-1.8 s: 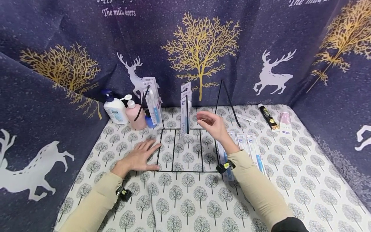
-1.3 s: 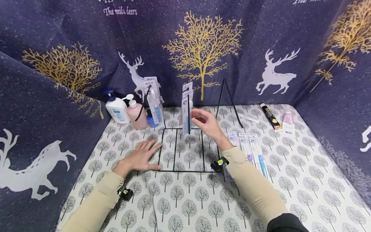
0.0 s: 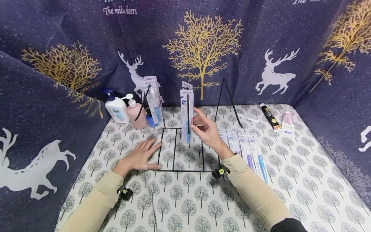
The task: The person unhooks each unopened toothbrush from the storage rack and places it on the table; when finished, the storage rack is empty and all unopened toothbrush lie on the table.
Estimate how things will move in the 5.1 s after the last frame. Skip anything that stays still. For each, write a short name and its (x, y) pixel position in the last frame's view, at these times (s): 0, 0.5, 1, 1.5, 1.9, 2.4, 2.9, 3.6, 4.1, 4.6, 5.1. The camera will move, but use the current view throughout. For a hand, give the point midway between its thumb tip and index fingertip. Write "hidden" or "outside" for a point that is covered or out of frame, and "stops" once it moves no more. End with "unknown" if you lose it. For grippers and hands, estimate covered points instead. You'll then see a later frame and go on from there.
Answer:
packaged blue toothbrush: (187, 117) (189, 128) (191, 144) (194, 155) (211, 161) (267, 137) (276, 143) (272, 158) (271, 160) stops
right hand: (192, 118) (194, 130) (197, 146) (199, 156) (217, 160) (274, 138) (282, 138) (276, 152) (275, 154) (275, 157) (272, 148)

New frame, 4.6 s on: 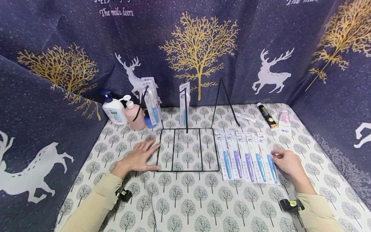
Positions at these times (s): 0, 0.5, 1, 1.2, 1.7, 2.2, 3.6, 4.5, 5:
packaged blue toothbrush: (184, 104) (184, 104) (184, 104) (184, 104) (184, 104) (184, 104) (186, 111) (189, 132) (193, 148)
right hand: (272, 155) (269, 147) (236, 128) (224, 122) (204, 111) (193, 105) (192, 113) (196, 134) (200, 149)

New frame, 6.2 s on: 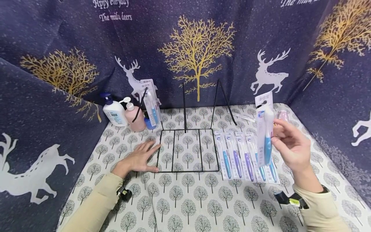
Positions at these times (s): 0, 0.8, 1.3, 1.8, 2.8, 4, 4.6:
packaged blue toothbrush: (265, 129) (283, 148) (283, 158) (282, 161) (281, 163) (278, 161) (278, 161)
right hand: (274, 130) (287, 139) (286, 148) (285, 153) (283, 150) (196, 122) (167, 112)

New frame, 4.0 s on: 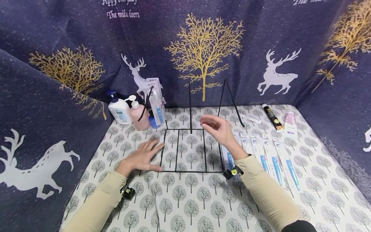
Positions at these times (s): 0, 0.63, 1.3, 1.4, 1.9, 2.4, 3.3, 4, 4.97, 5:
packaged blue toothbrush: (157, 106) (157, 106) (156, 106) (156, 106) (155, 108) (155, 110) (155, 118) (153, 133) (148, 146) (149, 146)
right hand: (202, 122) (173, 112) (161, 106) (159, 107) (157, 111) (159, 108) (159, 117) (158, 133) (155, 146) (155, 147)

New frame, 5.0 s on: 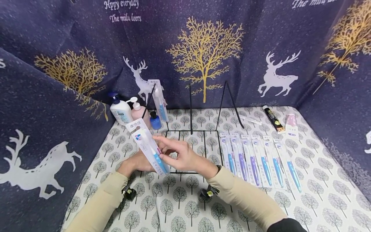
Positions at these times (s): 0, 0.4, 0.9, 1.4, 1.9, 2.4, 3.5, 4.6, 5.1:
packaged blue toothbrush: (150, 147) (160, 150) (205, 143) (265, 129) (291, 139) (299, 157) (303, 171) stops
right hand: (156, 148) (170, 151) (215, 145) (274, 131) (298, 136) (306, 148) (306, 164) (305, 163) (263, 146)

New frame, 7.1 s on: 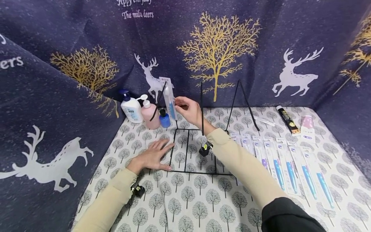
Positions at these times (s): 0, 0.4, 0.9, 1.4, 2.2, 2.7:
packaged blue toothbrush: (169, 99) (168, 99) (166, 102) (167, 106) (166, 115) (165, 122)
right hand: (174, 103) (171, 102) (169, 104) (171, 102) (170, 111) (169, 118)

